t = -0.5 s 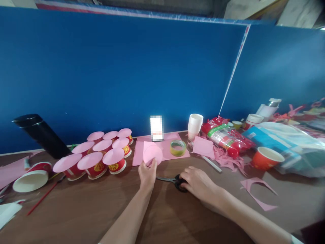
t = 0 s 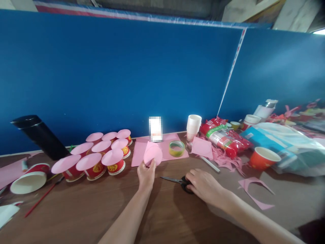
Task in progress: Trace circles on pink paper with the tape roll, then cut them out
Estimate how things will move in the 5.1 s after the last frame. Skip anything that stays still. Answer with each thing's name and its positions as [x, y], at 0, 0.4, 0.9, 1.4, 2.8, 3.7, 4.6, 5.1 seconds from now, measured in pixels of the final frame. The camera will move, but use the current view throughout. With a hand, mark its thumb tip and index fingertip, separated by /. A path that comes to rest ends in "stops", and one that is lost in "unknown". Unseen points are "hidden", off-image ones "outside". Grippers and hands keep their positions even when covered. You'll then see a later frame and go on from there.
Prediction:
black scissors: [180, 182] [180, 185] [179, 170] [175, 163] [176, 166] [175, 168] stops
left hand: [154, 159]/[153, 161] [154, 159]/[153, 161] [158, 160]/[155, 158] [157, 158]/[158, 158] [159, 158]/[156, 155] [159, 158]/[157, 158] [160, 159]/[159, 158] [160, 158]/[160, 157]
right hand: [189, 186]/[190, 183] [192, 184]/[190, 183] [179, 176]/[178, 163] [171, 167]/[172, 160] [172, 169]/[172, 164] [170, 171]/[170, 168] [171, 171]/[171, 171] [170, 171]/[171, 171]

